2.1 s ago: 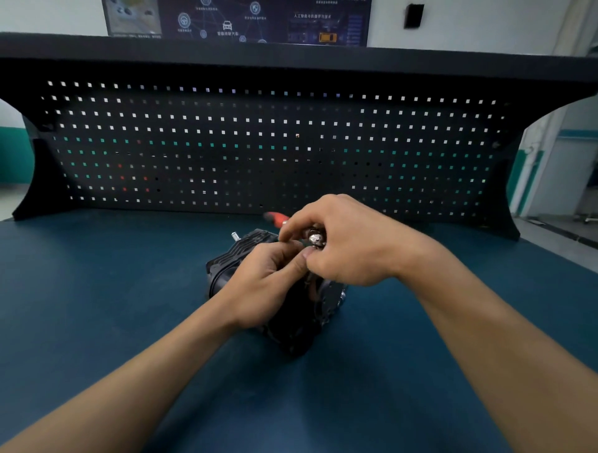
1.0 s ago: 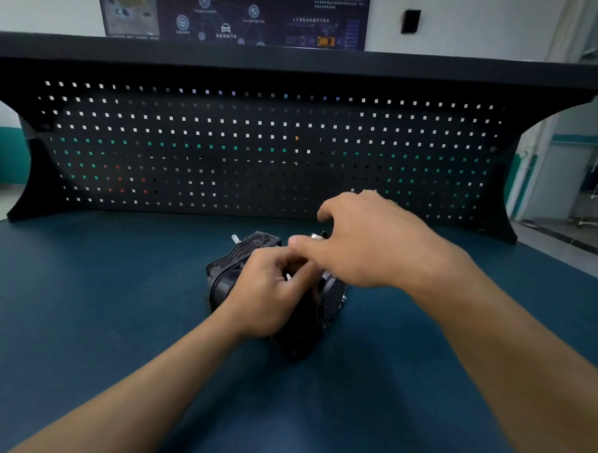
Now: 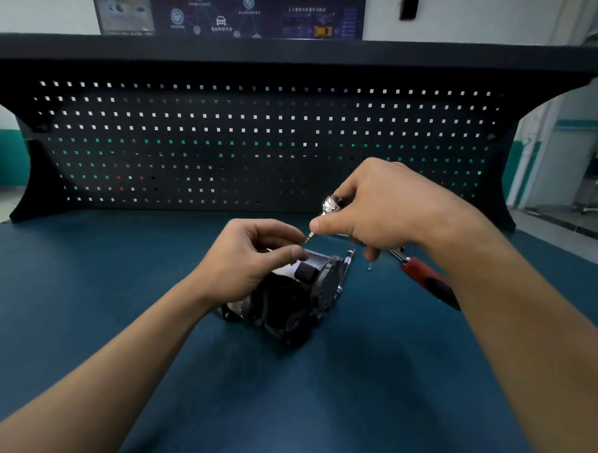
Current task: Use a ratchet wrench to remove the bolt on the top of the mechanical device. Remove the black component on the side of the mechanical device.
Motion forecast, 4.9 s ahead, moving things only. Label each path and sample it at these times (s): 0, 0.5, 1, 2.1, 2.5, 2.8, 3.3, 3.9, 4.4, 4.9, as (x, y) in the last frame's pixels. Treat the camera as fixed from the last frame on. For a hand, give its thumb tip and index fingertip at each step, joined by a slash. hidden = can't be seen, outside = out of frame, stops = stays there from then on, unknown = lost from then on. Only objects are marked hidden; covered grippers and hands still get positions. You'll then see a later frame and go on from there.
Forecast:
red-handled ratchet wrench: (400, 257) (462, 279) (447, 294) (435, 289) (411, 279) (430, 294) stops
black elbow-shaped valve component: hidden hidden hidden (278, 288) (278, 288) (266, 278) (271, 283) (274, 264) (280, 245) (283, 252)
chrome socket bit: (312, 234) (394, 265) (394, 279) (384, 273) (377, 275) (368, 278) stops
left hand: (301, 251)/(302, 241) (365, 232)/(362, 231) (361, 253)/(360, 256) (324, 226)/(331, 222) (262, 252)/(264, 269) (272, 293)/(276, 271) (278, 312)/(268, 277) (262, 256)/(275, 258) (259, 227)/(268, 269) (260, 234)/(247, 285)
right hand: (310, 224)/(339, 231) (385, 259)/(410, 255) (381, 270)/(396, 278) (374, 263)/(392, 274) (379, 249)/(391, 248) (272, 263)/(283, 274) (276, 295)/(285, 289) (282, 260)/(275, 267) (281, 266)/(275, 268) (277, 265)/(286, 236)

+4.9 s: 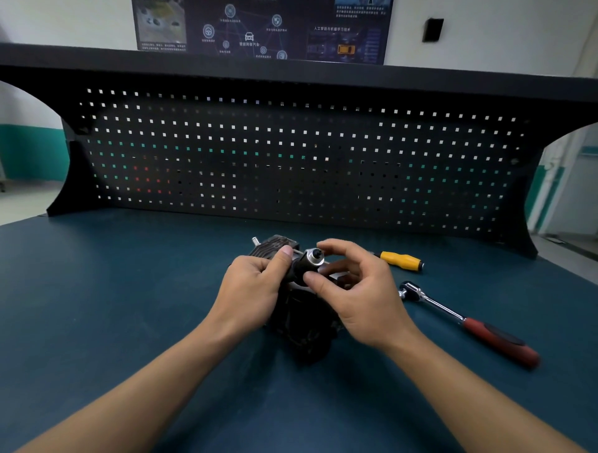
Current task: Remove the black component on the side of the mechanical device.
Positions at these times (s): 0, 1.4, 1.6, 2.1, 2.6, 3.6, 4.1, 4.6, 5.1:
black and silver mechanical device: (299, 308) (308, 292) (310, 291) (307, 294) (302, 295) (296, 292) (298, 293) (292, 302) (293, 299)
black elbow-shaped valve component: (308, 263) (441, 277) (443, 280) (440, 282) (438, 283) (436, 289) stops
left hand: (289, 245)/(271, 292) (325, 299)/(307, 296) (325, 297)/(309, 292) (328, 312)/(313, 290) (282, 274)/(273, 268) (262, 284)/(258, 264) (268, 285)/(257, 265) (249, 256)/(235, 275) (257, 266)/(251, 263)
right hand: (304, 276)/(314, 248) (439, 267)/(443, 267) (433, 279)/(438, 277) (433, 288)/(451, 283) (426, 299)/(438, 299) (405, 304)/(402, 303) (404, 305)/(401, 305) (362, 260)/(364, 252) (315, 354)/(339, 247)

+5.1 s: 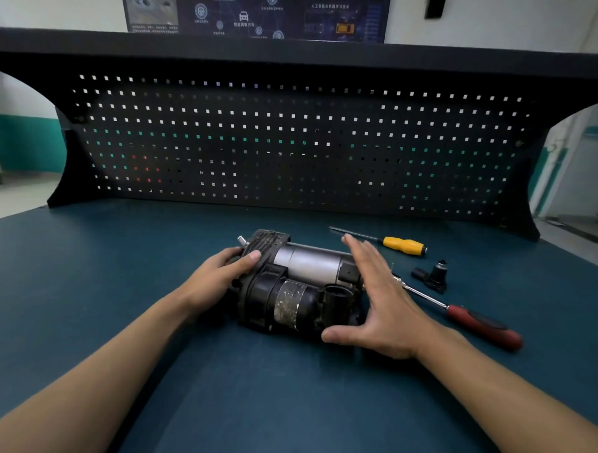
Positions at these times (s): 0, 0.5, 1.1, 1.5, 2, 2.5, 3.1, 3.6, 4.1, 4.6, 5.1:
red-handled ratchet wrench: (448, 309) (448, 309) (448, 309) (448, 309) (448, 309) (448, 309) (396, 282) (405, 268) (418, 264) (441, 257) (435, 263)
black and silver mechanical device: (299, 285) (304, 288) (312, 273) (308, 269) (298, 274) (296, 270) (275, 261) stops
chrome socket bit: (411, 284) (411, 284) (411, 284) (411, 284) (411, 284) (411, 284) (383, 291) (389, 274) (405, 267) (413, 278) (420, 288)
left hand: (263, 253)/(256, 250) (246, 231)/(252, 254) (244, 212)/(263, 237) (246, 196)/(262, 239) (244, 202)/(264, 229) (233, 207)/(238, 242) (247, 219)/(224, 189) (394, 300)/(368, 283) (388, 257)/(397, 267) (401, 270)/(400, 265) (379, 269)/(360, 259)
right hand: (323, 338)/(344, 233) (345, 312)/(355, 230) (355, 260)/(349, 268) (358, 247)/(353, 280) (352, 233)/(324, 268) (396, 227)/(391, 259) (397, 289)/(392, 282) (401, 276)/(392, 259) (414, 276)/(406, 264) (436, 269)/(439, 259) (432, 276)/(429, 264)

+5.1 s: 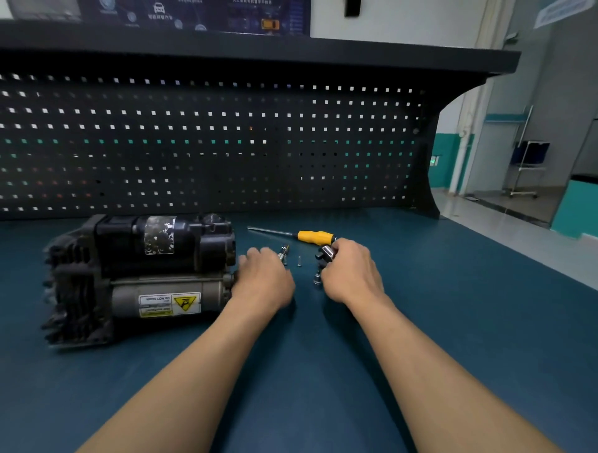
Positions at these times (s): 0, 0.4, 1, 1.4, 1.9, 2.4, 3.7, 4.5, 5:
red-handled ratchet wrench: (328, 253) (324, 247) (347, 295) (348, 290) (389, 287) (403, 313) (338, 303) (178, 255) (206, 240)
metal socket extension bar: (283, 254) (279, 256) (332, 229) (344, 227) (362, 250) (371, 296) hidden hidden hidden
chrome socket bit: hidden hidden hidden hidden hidden hidden (290, 257) (187, 203) (197, 214)
left hand: (282, 266)/(265, 258) (267, 277)/(266, 279) (316, 248)/(317, 262) (319, 244)/(325, 264) (301, 249)/(296, 276) (292, 269)/(287, 268) (278, 240)/(283, 255) (127, 260)/(126, 214) (163, 250)/(130, 216)
right hand: (330, 265)/(328, 254) (329, 259)/(324, 257) (314, 229)/(328, 237) (319, 237)/(328, 241) (354, 241)/(361, 242) (368, 284)/(374, 285) (303, 266)/(290, 274) (187, 178)/(185, 176) (197, 190)/(192, 194)

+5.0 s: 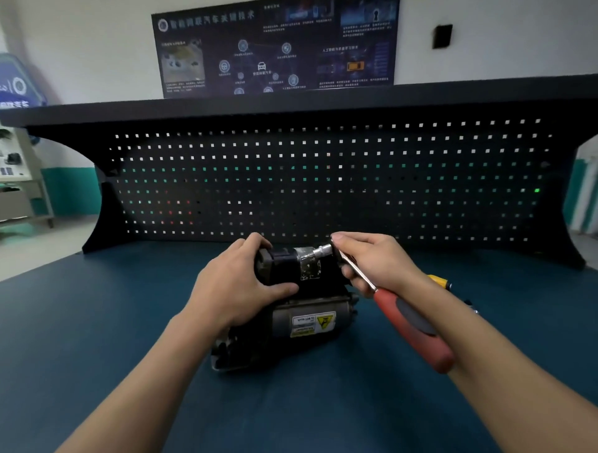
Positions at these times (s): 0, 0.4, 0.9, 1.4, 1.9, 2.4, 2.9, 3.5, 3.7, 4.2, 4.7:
red-handled ratchet wrench: (378, 293) (374, 290) (378, 285) (377, 280) (363, 334) (376, 292) (377, 306) (355, 335) (351, 330) (373, 292) (381, 238)
left hand: (298, 286)/(270, 252) (303, 285)/(289, 252) (310, 271)/(304, 247) (308, 258)/(308, 256) (307, 260)/(302, 256) (308, 257)/(313, 252) (317, 269)/(311, 246) (315, 256)/(319, 248) (316, 256)/(318, 249) (312, 245)/(307, 250) (309, 254)/(309, 238)
right hand: (331, 232)/(324, 235) (327, 236)/(320, 244) (329, 237)/(328, 256) (329, 236)/(328, 253) (323, 245)/(328, 231) (327, 244)/(324, 257) (322, 240)/(321, 263) (318, 247)/(329, 243) (320, 272)/(341, 258) (375, 306)/(385, 307) (381, 235)/(389, 229)

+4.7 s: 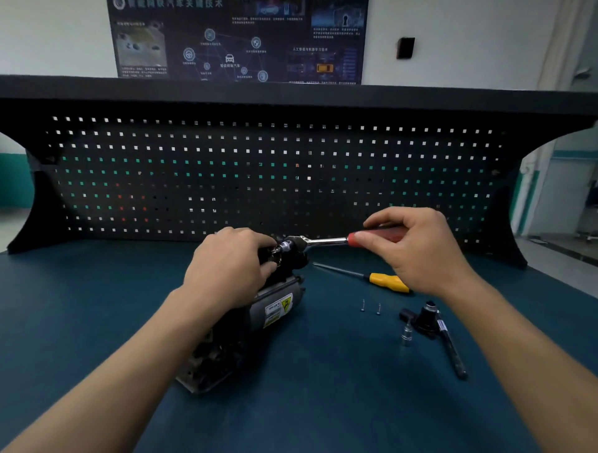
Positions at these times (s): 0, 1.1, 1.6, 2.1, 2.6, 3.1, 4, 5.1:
red-handled ratchet wrench: (351, 240) (350, 244) (342, 247) (322, 293) (335, 276) (342, 234) (321, 298) (341, 254)
black and silver mechanical device: (248, 313) (248, 313) (229, 318) stops
left hand: (276, 257)/(276, 239) (276, 253)/(274, 243) (298, 217)/(301, 232) (292, 232)/(294, 248) (284, 252)/(291, 244) (282, 256)/(294, 247) (281, 250)/(293, 246) (277, 252)/(285, 240)
right hand: (351, 236)/(360, 231) (356, 239)/(361, 236) (363, 229)/(356, 239) (339, 289)/(349, 326) (350, 267)/(354, 295) (365, 211)/(362, 227) (322, 315)/(348, 323) (365, 257)/(377, 255)

